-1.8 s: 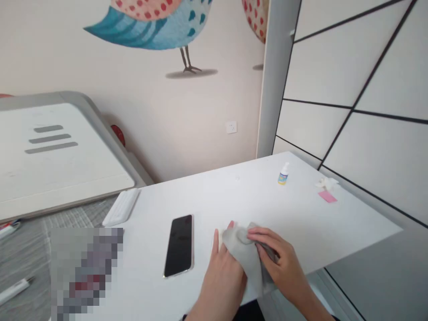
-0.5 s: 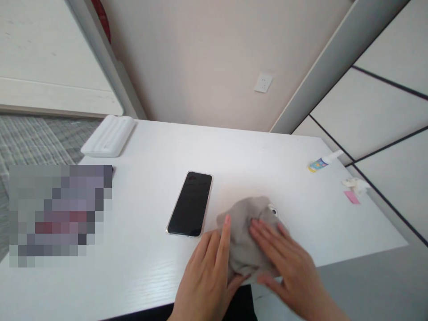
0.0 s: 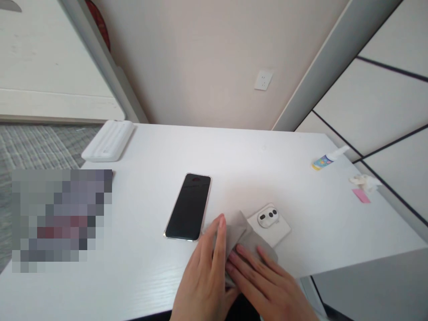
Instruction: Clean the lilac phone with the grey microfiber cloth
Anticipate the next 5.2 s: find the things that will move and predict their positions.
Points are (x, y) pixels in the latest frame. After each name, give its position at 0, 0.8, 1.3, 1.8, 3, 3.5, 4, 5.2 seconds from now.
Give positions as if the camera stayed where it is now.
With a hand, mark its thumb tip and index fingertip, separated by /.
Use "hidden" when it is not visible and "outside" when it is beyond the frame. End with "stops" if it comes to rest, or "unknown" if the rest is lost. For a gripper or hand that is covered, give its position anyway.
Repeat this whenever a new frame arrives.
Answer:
grey microfiber cloth: (242, 243) (240, 235) (239, 233) (253, 222) (240, 246) (246, 241) (252, 236) (259, 238)
white phone with black screen: (262, 234) (267, 226) (265, 228) (242, 251) (263, 232) (255, 252) (245, 278) (247, 256)
left hand: (242, 265)/(222, 224) (229, 258)/(221, 224) (238, 265)/(223, 223) (239, 265)/(221, 222) (237, 272)/(225, 222) (50, 210)/(44, 178) (192, 289)/(202, 270) (226, 277)/(226, 230)
right hand: (250, 296)/(238, 256) (234, 267)/(230, 230) (234, 262)/(234, 223) (232, 268)/(241, 211) (255, 291)/(246, 248) unknown

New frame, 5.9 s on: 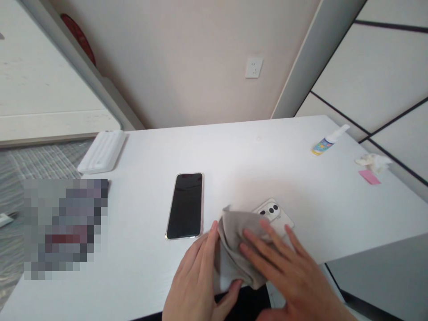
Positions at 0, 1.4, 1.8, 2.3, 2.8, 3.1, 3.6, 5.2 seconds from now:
grey microfiber cloth: (242, 244) (280, 226) (272, 233) (276, 255) (259, 226) (249, 239) (267, 214) (307, 207)
white phone with black screen: (262, 228) (244, 245) (242, 253) (258, 255) (249, 261) (265, 225) (248, 249) hidden
left hand: (226, 270)/(217, 226) (225, 273)/(216, 227) (243, 287)/(234, 253) (235, 277)/(239, 256) (242, 267)/(236, 229) (236, 277)/(234, 228) (242, 269)/(227, 216) (208, 238)/(188, 206)
right hand: (260, 298)/(254, 232) (279, 272)/(282, 225) (268, 274)/(264, 241) (299, 268)/(282, 250) (265, 258)/(255, 221) (254, 287)/(239, 250) (252, 270)/(250, 224) unknown

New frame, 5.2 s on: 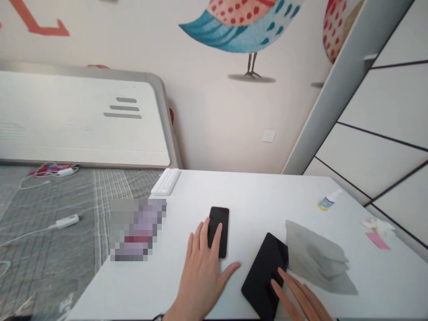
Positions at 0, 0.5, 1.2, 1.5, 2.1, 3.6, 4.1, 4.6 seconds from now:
white phone with black screen: hidden (230, 244) (215, 233) stops
lilac phone: (217, 232) (196, 244) (240, 245) (239, 228) (239, 229) (237, 214) stops
clear phone case: (217, 232) (196, 244) (240, 245) (238, 229) (238, 229) (238, 216) (234, 212) (236, 216)
left hand: (232, 264)/(223, 230) (191, 264)/(187, 229) (215, 251)/(234, 218) (217, 226)/(240, 205) (218, 227)/(242, 207) (221, 218)/(232, 194) (221, 217)/(229, 190) (238, 232)/(232, 193)

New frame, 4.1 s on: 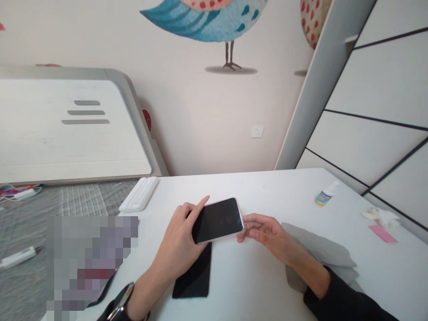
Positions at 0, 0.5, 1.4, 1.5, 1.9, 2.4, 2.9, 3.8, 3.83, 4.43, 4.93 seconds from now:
grey microfiber cloth: (318, 257) (318, 257) (318, 257) (318, 257) (318, 257) (313, 261) (301, 246) (251, 284) (258, 273) (266, 269) (258, 292)
lilac phone: (217, 221) (219, 225) (168, 215) (160, 213) (218, 240) (255, 277) (271, 280) (251, 318) (250, 320) (251, 315) (251, 313)
clear phone case: (219, 223) (221, 227) (226, 226) (238, 229) (247, 216) stops
left hand: (204, 230)/(210, 197) (224, 249)/(213, 200) (186, 215)/(191, 205) (179, 212)/(185, 203) (227, 251)/(229, 255) (258, 269)/(252, 246) (266, 307)/(265, 250) outside/(233, 270) outside/(233, 270) outside/(234, 268) outside/(235, 269)
right hand: (251, 233)/(239, 223) (249, 234)/(238, 227) (250, 221)/(242, 215) (255, 215)/(250, 207) (297, 219)/(303, 231) (312, 278)/(302, 247) (316, 268)/(299, 243) outside/(248, 273) outside/(253, 265) outside/(259, 268) outside/(260, 280)

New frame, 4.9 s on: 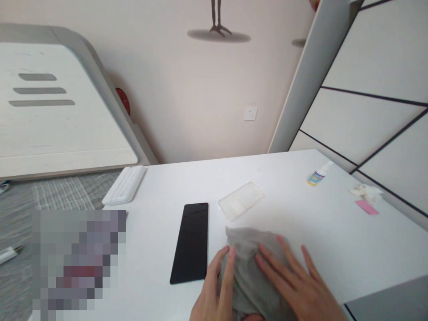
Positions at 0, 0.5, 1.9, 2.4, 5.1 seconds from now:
grey microfiber cloth: (253, 269) (260, 251) (244, 269) (239, 285) (254, 273)
lilac phone: (247, 288) (246, 286) (258, 264) (262, 263) hidden
left hand: (245, 303)/(231, 251) (229, 306)/(227, 252) (240, 306)/(208, 261) (240, 316)/(208, 251) unknown
right hand: (259, 309)/(255, 259) (248, 305)/(253, 247) outside/(244, 260) outside/(238, 277) (255, 312)/(244, 276)

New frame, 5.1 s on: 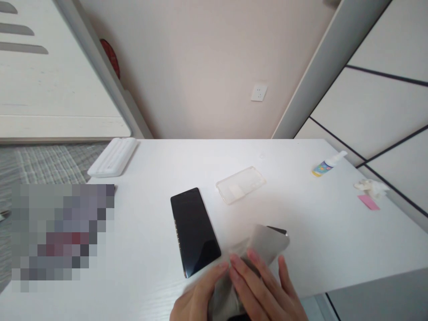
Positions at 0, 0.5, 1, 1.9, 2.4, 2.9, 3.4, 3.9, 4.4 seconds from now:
grey microfiber cloth: (251, 260) (258, 236) (247, 254) (239, 246) (245, 263) (249, 246) (258, 237) (244, 253) (254, 246)
lilac phone: hidden (244, 268) (236, 273) (219, 282) (258, 244) (250, 256) (243, 267) (262, 241) hidden
right hand: (248, 296)/(238, 260) (245, 301)/(254, 234) (244, 298)/(237, 258) (227, 305)/(233, 245) (237, 296)/(235, 252) (238, 286)/(242, 244) (240, 283)/(251, 233) (238, 280)/(238, 243) (239, 281)/(240, 242)

